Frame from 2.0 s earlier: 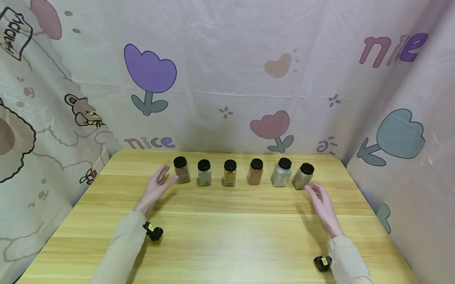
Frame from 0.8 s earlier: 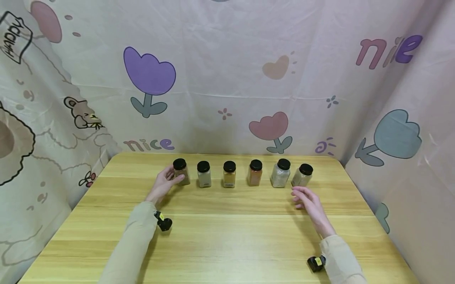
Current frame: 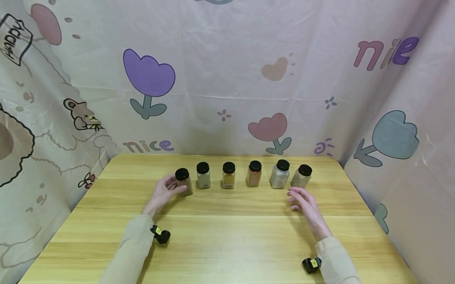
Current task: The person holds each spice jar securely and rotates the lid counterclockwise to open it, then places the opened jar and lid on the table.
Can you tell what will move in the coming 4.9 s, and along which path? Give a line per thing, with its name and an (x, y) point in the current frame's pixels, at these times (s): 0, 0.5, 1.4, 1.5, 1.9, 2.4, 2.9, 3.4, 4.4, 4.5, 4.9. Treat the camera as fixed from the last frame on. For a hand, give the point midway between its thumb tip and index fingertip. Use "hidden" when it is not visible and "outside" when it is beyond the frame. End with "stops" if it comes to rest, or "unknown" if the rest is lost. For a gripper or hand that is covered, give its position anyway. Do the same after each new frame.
glass jar of brown spice: (184, 185) (188, 190) (210, 200) (213, 201) (223, 204) (232, 209) (235, 212) stops
black jar lid with white liner: (182, 174) (186, 180) (209, 189) (212, 190) (222, 193) (232, 198) (235, 201) stops
left hand: (177, 183) (181, 189) (204, 199) (207, 200) (218, 203) (227, 207) (231, 211) stops
right hand: (287, 191) (280, 192) (257, 196) (254, 197) (239, 200) (229, 201) stops

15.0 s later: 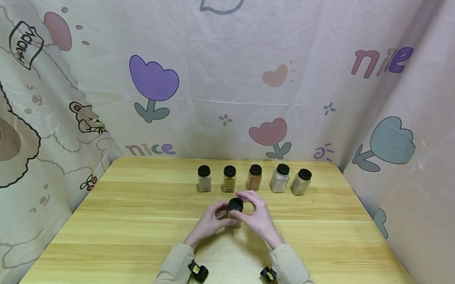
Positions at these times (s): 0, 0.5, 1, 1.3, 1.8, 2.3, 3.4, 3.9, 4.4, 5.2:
glass jar of brown spice: (235, 216) (235, 216) (235, 216) (235, 216) (235, 216) (235, 216) (235, 215) (233, 215) (224, 211) (195, 198)
black jar lid with white liner: (236, 205) (235, 204) (235, 204) (235, 205) (236, 205) (236, 204) (242, 199) (245, 199) (238, 203) (214, 209)
left hand: (232, 215) (232, 215) (232, 216) (232, 216) (232, 216) (232, 216) (231, 216) (229, 215) (219, 211) (187, 197)
right hand: (229, 205) (228, 206) (229, 205) (227, 206) (228, 206) (227, 205) (233, 198) (238, 199) (234, 204) (208, 208)

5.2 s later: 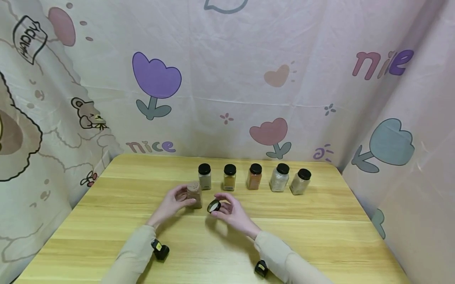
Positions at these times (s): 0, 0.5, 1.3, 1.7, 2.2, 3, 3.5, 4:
glass jar of brown spice: (195, 196) (184, 187) (176, 179) stops
black jar lid with white liner: (214, 207) (207, 204) (190, 202) (185, 199) (178, 198) (171, 198) stops
left hand: (188, 195) (176, 186) (168, 177) (165, 174) (155, 176) (145, 175) (137, 172) (155, 171)
right hand: (208, 206) (200, 205) (183, 203) (177, 201) (171, 197) (166, 197) (173, 196) (194, 196)

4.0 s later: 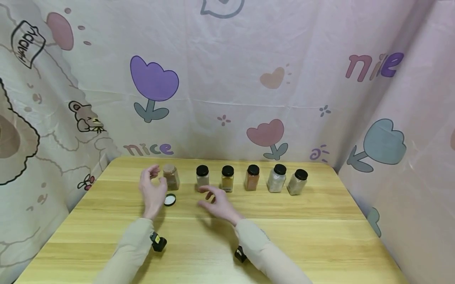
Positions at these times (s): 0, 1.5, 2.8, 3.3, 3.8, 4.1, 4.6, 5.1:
black-lidded glass jar of grey spice: (203, 177) (203, 177) (209, 190) (219, 201) (227, 210) (229, 213) (232, 216) (232, 217)
left hand: (153, 173) (194, 177) (203, 191) (215, 203) (224, 212) (226, 215) (229, 217) (229, 217)
right hand: (192, 198) (233, 205) (233, 205) (231, 206) (229, 207) (228, 208) (226, 210) (225, 210)

